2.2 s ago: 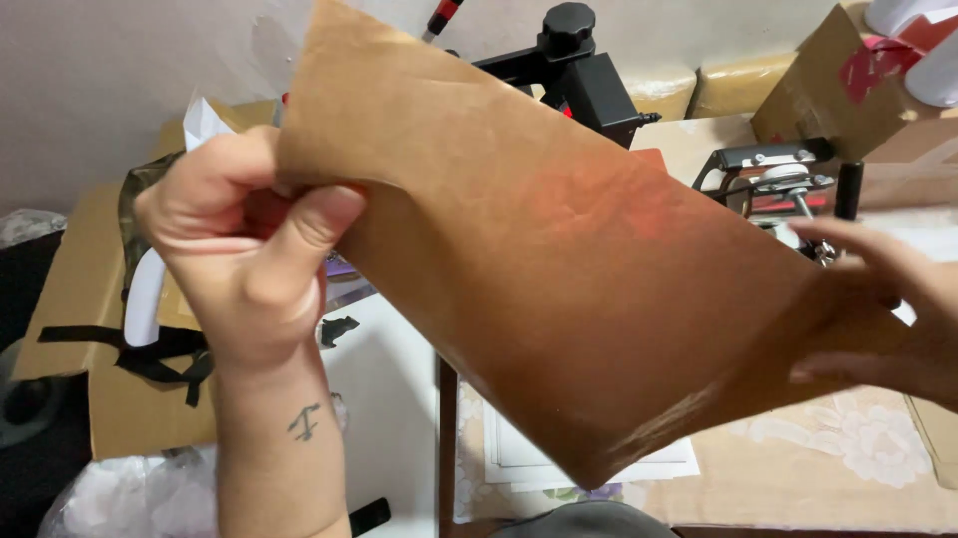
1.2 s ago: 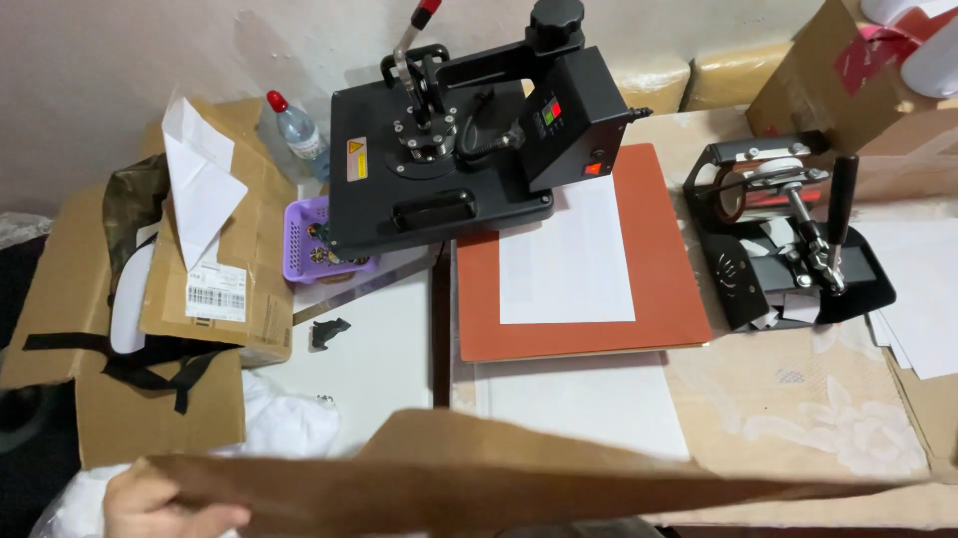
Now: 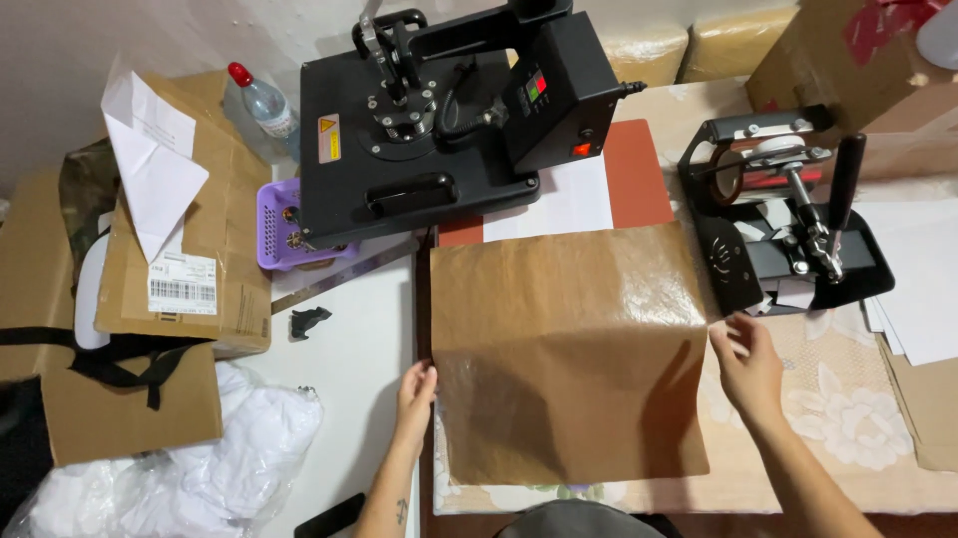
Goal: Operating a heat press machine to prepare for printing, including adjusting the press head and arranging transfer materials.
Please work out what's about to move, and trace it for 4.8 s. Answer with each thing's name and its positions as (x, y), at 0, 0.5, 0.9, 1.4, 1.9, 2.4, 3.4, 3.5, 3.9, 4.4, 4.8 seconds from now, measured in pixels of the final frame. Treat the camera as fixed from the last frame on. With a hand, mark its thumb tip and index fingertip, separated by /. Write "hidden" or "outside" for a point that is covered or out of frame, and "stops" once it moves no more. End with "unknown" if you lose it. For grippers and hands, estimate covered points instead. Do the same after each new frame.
brown Teflon sheet: (569, 353) (565, 357) (558, 337) (547, 278) (552, 262) (552, 261) (532, 349) stops
black swing-away heat press head with lever: (404, 134) (404, 134) (404, 134) (404, 134) (404, 134) (404, 134) (404, 134) (404, 134) (401, 140) (417, 170) (490, 209)
left hand: (432, 367)/(425, 361) (454, 412)/(442, 409) (433, 365)/(435, 366) (432, 332)/(431, 331) (433, 327)/(429, 317) (437, 353)/(437, 362) (369, 233)/(356, 217) (378, 214)/(356, 179) (404, 210)/(397, 177) (482, 240)/(446, 206) (656, 237)/(587, 209)
right hand: (711, 329)/(733, 315) (685, 390)/(689, 382) (703, 335)/(703, 331) (668, 313)/(683, 311) (696, 288)/(700, 280) (701, 318)/(715, 317) (720, 337)/(721, 332) (685, 361)/(683, 354) (633, 428)/(629, 419) (626, 394)/(622, 382) (602, 283)/(627, 223)

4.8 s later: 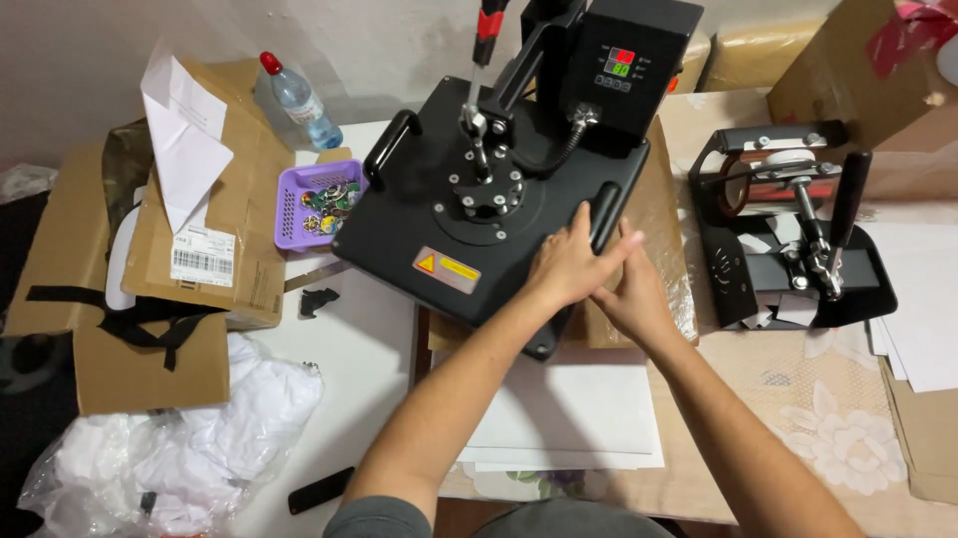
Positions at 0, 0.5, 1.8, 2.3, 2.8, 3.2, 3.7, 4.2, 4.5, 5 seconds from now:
black swing-away heat press head with lever: (486, 202) (528, 212) (555, 215) (556, 215) (557, 212) (540, 215) (547, 216) stops
left hand: (637, 238)/(581, 208) (467, 202)/(462, 189) (444, 203)/(421, 160) (445, 202)/(427, 157) (445, 201)/(429, 157) (450, 206)/(435, 163) (450, 211)/(435, 170) (452, 210)/(437, 190) (451, 197)/(436, 189) (452, 192)/(439, 185)
right hand: (588, 281)/(618, 223) (634, 244)/(683, 178) unknown

